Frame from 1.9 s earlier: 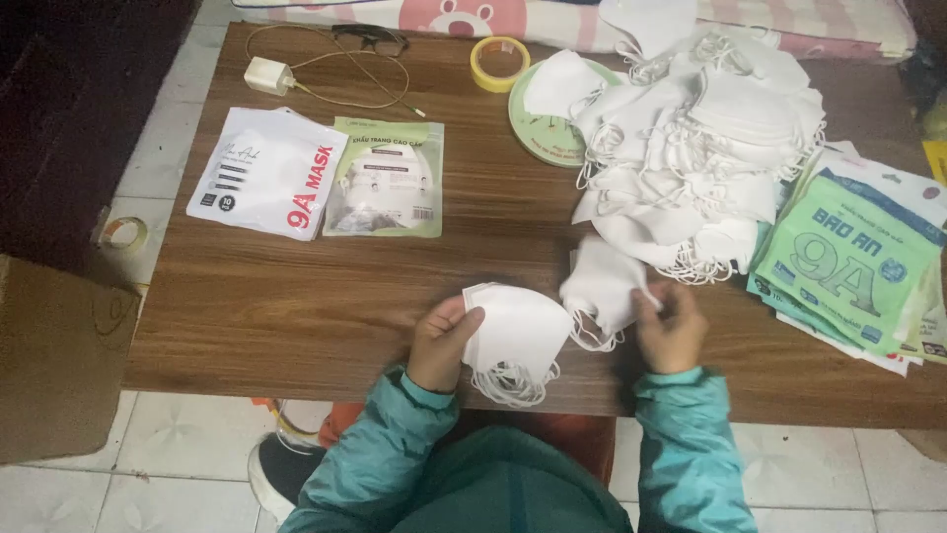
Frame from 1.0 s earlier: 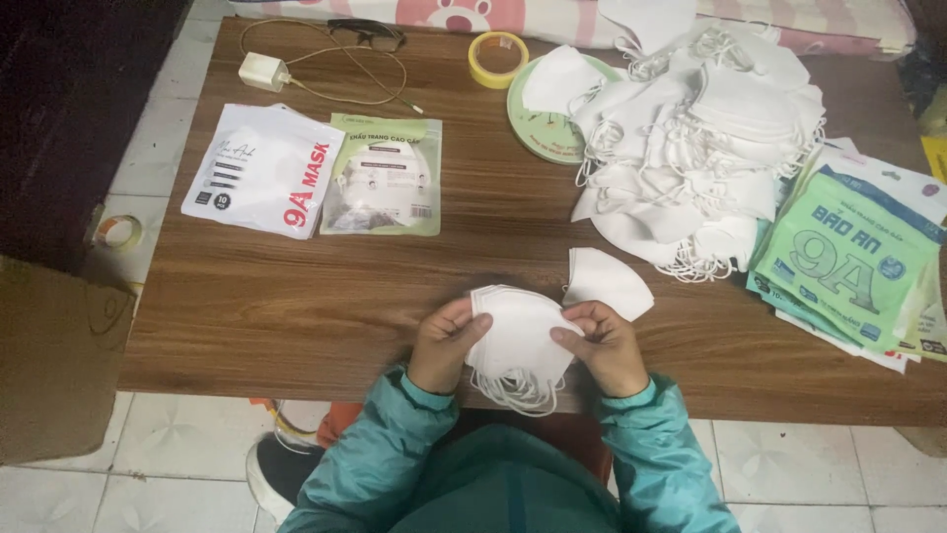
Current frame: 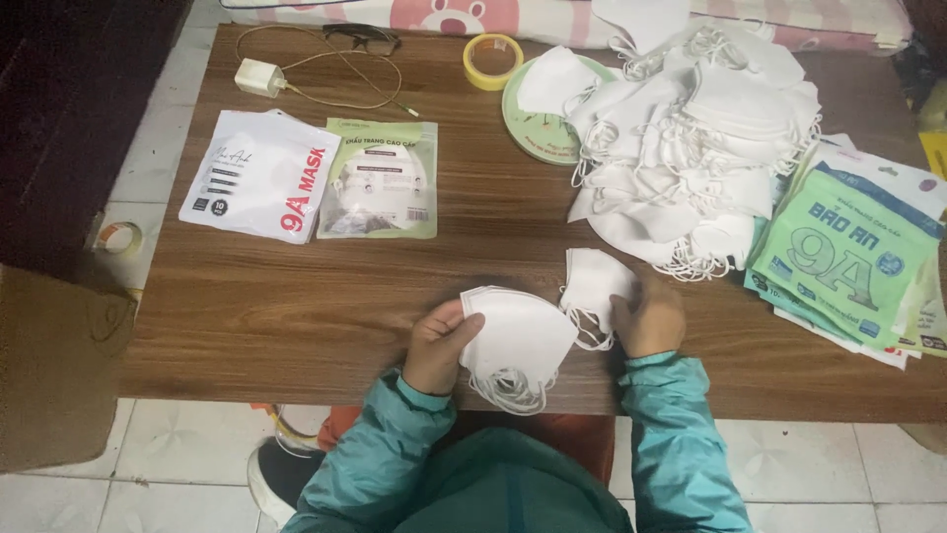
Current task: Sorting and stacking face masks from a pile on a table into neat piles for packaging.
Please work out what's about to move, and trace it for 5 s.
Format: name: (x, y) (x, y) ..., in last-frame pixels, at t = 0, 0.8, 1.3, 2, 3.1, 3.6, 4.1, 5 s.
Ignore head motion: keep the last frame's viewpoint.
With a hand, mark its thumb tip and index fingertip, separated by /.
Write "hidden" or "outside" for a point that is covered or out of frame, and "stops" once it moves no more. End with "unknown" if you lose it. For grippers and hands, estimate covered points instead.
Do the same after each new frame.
white face mask: (598, 284) (536, 338) (521, 333) hidden hidden hidden hidden hidden
white face mask: hidden (596, 281) (596, 281) (596, 281) (602, 283) (530, 335) hidden hidden
right hand: (615, 298)/(635, 268) (575, 314)/(573, 305) (559, 312)/(558, 312) (619, 294)/(639, 285) (621, 292)/(637, 288) (545, 336)/(559, 320) (605, 302)/(612, 290) (625, 299)/(626, 296)

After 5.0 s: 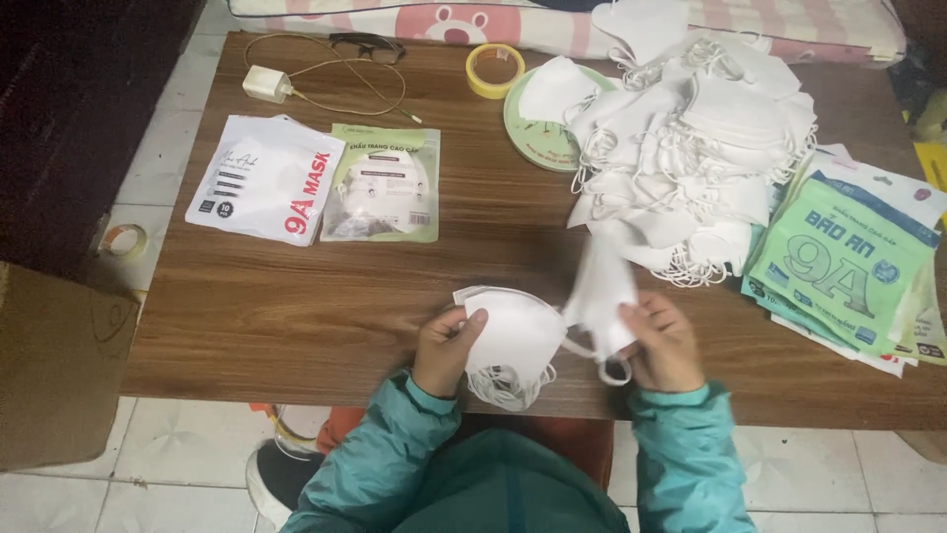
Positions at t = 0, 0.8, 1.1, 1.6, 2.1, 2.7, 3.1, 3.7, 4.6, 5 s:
stack of white face masks: (512, 338) (511, 340) (511, 340) (513, 340) (478, 323) (516, 328) (520, 327) (533, 328) (629, 287) (631, 285)
white face mask: (601, 295) (509, 334) (511, 334) hidden hidden hidden hidden hidden hidden hidden
left hand: (486, 310)/(490, 314) (473, 306)/(498, 317) (482, 312)/(495, 317) (480, 313)/(491, 313) (431, 296)/(446, 290) (487, 302)/(495, 305) (493, 303)/(500, 304) (498, 300)/(507, 300) (605, 257)/(612, 257) (606, 246)/(618, 251)
right hand: (623, 304)/(623, 302) (536, 344)/(544, 328) (540, 341)/(549, 325) (552, 333)/(564, 308) (512, 349)/(531, 306) (629, 293)/(654, 257) (634, 297)/(654, 269) (649, 283)/(664, 277) (655, 281)/(658, 284) (654, 279)/(659, 284)

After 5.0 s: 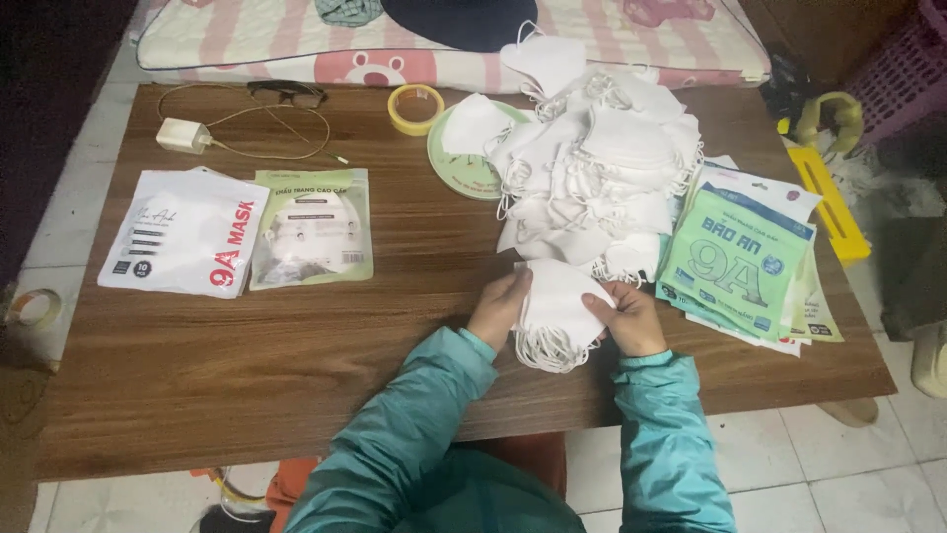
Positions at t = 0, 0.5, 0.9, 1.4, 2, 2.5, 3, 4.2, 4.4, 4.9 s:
stack of white face masks: (562, 302) (559, 303) (498, 271) (448, 324) (455, 335) (460, 348) (468, 357) (439, 338) (432, 335) (456, 354)
white face mask: hidden hidden hidden (551, 294) (551, 291) (484, 354) (472, 357) hidden hidden hidden
white face mask: hidden hidden hidden hidden hidden (539, 296) (539, 296) (539, 296) (548, 299) (463, 355)
left hand: (533, 269)/(547, 271) (544, 275)/(547, 280) (465, 253)/(470, 239) (409, 304)/(419, 293) (420, 318)/(431, 307) (422, 327)/(438, 314) (427, 340)/(440, 319) (400, 322)/(410, 306) (399, 323)/(406, 309) (421, 335)/(432, 321)
right hand: (582, 294)/(588, 298) (580, 291)/(586, 291) (593, 294)/(599, 282) (565, 308)/(585, 277) (571, 292)/(582, 275) (513, 340)/(518, 335) (507, 342)/(510, 339) (569, 295)/(579, 281) (585, 302)/(597, 299) (499, 341)/(506, 334)

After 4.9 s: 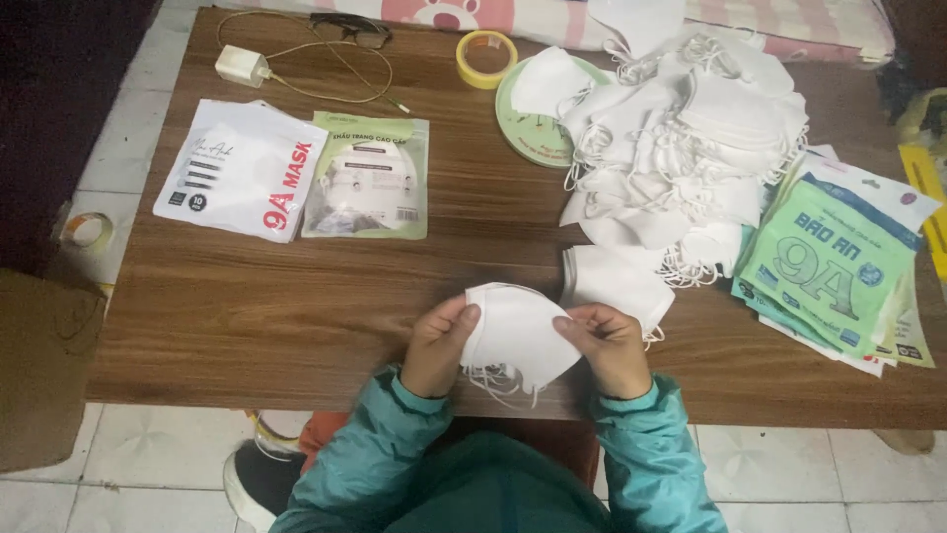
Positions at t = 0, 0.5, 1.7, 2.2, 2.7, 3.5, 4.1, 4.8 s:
white face mask: (618, 281) (618, 281) (618, 281) (618, 281) (618, 281) (625, 282) (531, 343) (519, 341)
right hand: (555, 323)/(562, 316) (550, 324)/(557, 315) (622, 291)/(648, 267) (616, 291)/(648, 265) (623, 291)/(649, 263) (662, 278)/(665, 270) (558, 319)/(563, 311) (551, 319)/(555, 312)

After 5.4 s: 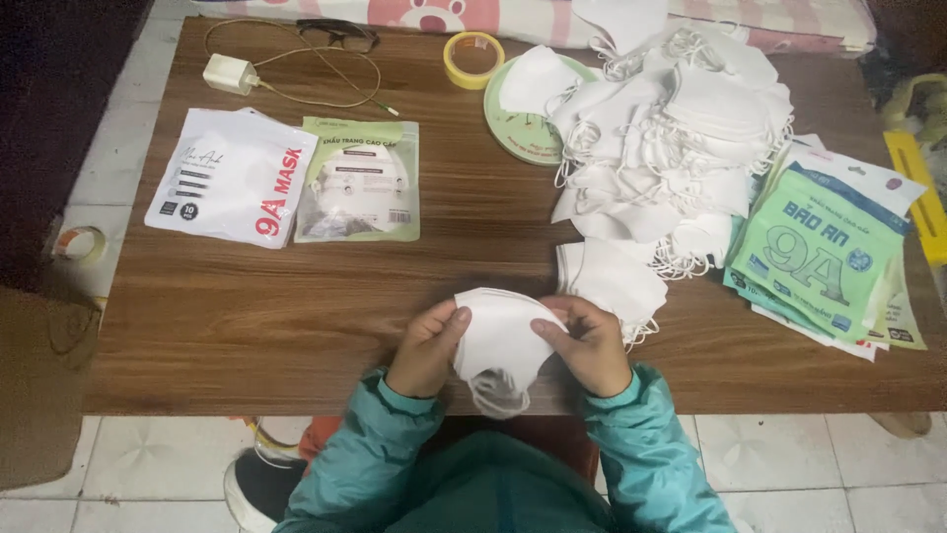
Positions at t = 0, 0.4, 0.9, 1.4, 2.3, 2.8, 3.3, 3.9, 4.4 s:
stack of white face masks: (503, 338) (502, 330) (500, 330) (497, 336) (506, 351) (492, 327) (495, 325) (494, 327) (488, 321)
white face mask: (614, 277) (607, 275) (607, 275) (531, 351) (510, 355) hidden hidden hidden hidden
white face mask: hidden hidden hidden (599, 277) (599, 277) (599, 277) (599, 277) (591, 276) (574, 334)
left hand: (467, 312)/(482, 298) (472, 314)/(481, 296) (470, 312)/(478, 293) (481, 318)/(491, 309) (478, 326)/(497, 314) (463, 303)/(473, 297) stops
right hand: (534, 325)/(542, 302) (621, 281)/(637, 263) (616, 277)/(632, 261) (540, 335)/(546, 328) (519, 333)/(525, 332) (607, 277)/(625, 257) (604, 284)/(634, 247) (608, 281)/(621, 259) (589, 312)/(597, 297)

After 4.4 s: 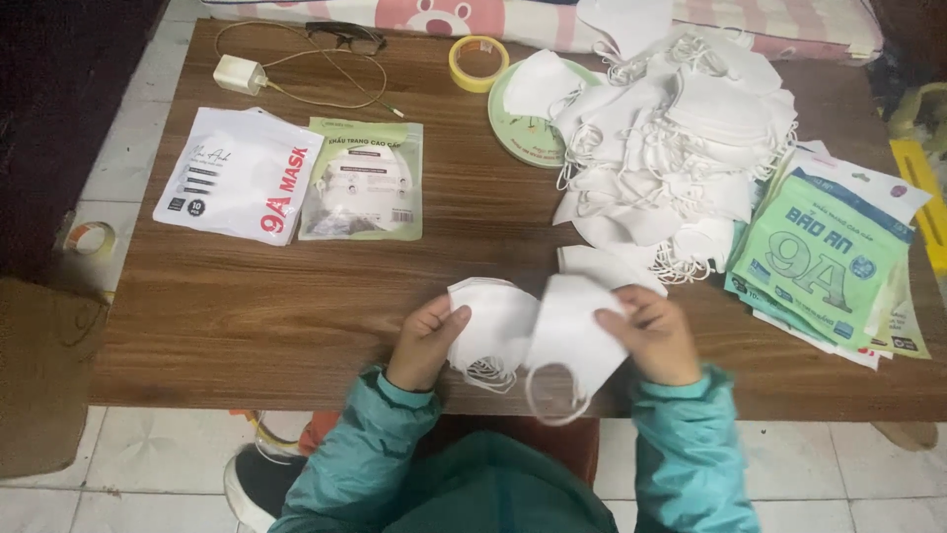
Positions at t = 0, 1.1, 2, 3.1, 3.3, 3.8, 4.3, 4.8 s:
stack of white face masks: (491, 323) (508, 343) (510, 341) (484, 316) (484, 314) (490, 323) (513, 338) (511, 337)
white face mask: (576, 335) (512, 342) hidden hidden hidden hidden hidden hidden
white face mask: hidden (608, 281) (608, 281) (608, 281) (595, 279) (561, 331) (517, 337) (504, 333)
left hand: (467, 305)/(477, 292) (476, 321)/(492, 303) (489, 348)/(496, 305) (457, 314)/(467, 293) (457, 313)/(464, 290) (480, 319)/(483, 292) (478, 327)/(492, 306) (476, 325)/(491, 310)
right hand: (592, 315)/(601, 300) (526, 328)/(531, 324) (533, 336)/(538, 313) (605, 290)/(626, 265) (606, 287)/(629, 275) (572, 319)/(586, 299) (534, 328)/(544, 321) (531, 331)/(537, 323)

